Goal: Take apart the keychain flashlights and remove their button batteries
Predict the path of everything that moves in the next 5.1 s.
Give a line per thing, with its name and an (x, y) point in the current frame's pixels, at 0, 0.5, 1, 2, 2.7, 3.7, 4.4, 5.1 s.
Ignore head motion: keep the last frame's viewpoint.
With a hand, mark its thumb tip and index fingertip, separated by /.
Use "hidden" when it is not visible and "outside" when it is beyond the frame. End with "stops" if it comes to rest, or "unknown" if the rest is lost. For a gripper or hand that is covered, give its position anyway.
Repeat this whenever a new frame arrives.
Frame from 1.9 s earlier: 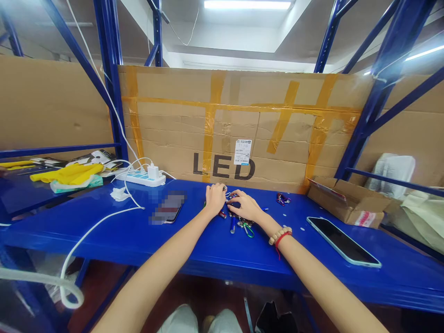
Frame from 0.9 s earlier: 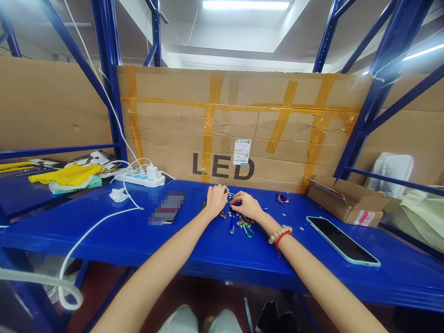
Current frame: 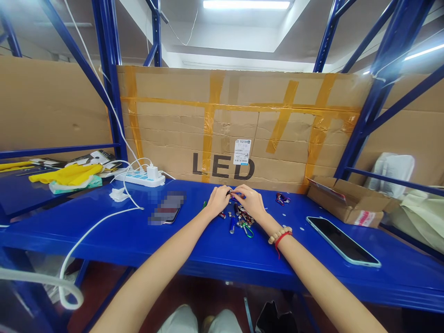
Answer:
small metallic keychain flashlight: (232, 192) (244, 196) (237, 197) (241, 198) (241, 199) (243, 195) stops
left hand: (229, 193)/(234, 193) (220, 186)/(220, 190) (221, 186)/(220, 191) (224, 186)/(223, 191) stops
right hand: (233, 193)/(231, 194) (248, 196)/(242, 193) (236, 199)/(232, 197) (241, 201)/(237, 200) (239, 202)/(238, 200) (243, 194)/(239, 192) stops

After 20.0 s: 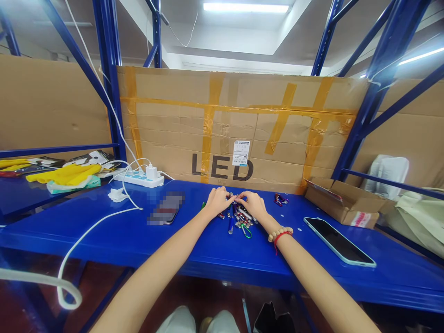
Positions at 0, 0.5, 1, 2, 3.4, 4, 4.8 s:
small metallic keychain flashlight: (234, 197) (234, 196) (236, 193) (237, 188) (240, 190) (240, 193) (243, 190)
left hand: (235, 195)/(229, 202) (235, 195)/(229, 200) (233, 191)/(229, 197) (239, 194)/(242, 192) (240, 196)/(242, 194) (239, 192)/(242, 197) (243, 192)/(244, 192)
right hand: (237, 198)/(237, 200) (237, 196)/(236, 196) (237, 193)/(238, 196) (237, 186)/(237, 187) (240, 188)/(248, 200) (239, 192)/(245, 205) (243, 190)/(247, 202)

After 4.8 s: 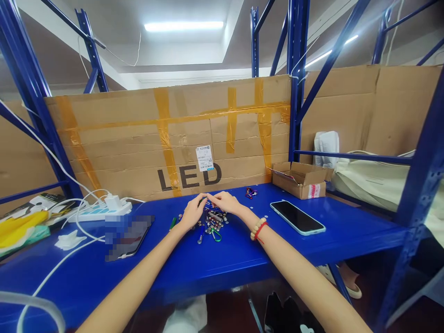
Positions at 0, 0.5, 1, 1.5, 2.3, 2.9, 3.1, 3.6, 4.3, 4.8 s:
small metallic keychain flashlight: (207, 196) (207, 203) (201, 206) (201, 197) (204, 199) (208, 200) (206, 200) (204, 204) (203, 201) (206, 200)
left hand: (207, 199)/(210, 197) (206, 202)/(208, 210) (195, 199)/(202, 197) (196, 196)/(203, 194) (205, 197)/(206, 198) (208, 200)/(206, 201) (207, 200)/(201, 201) (207, 200)/(203, 201) stops
right hand: (206, 197)/(215, 207) (206, 204)/(209, 204) (200, 207)/(204, 208) (198, 196)/(205, 200) (203, 197)/(204, 197) (209, 193)/(211, 196) (208, 198)/(210, 201) (205, 208)/(204, 207) (202, 198)/(202, 200) (205, 194)/(202, 197)

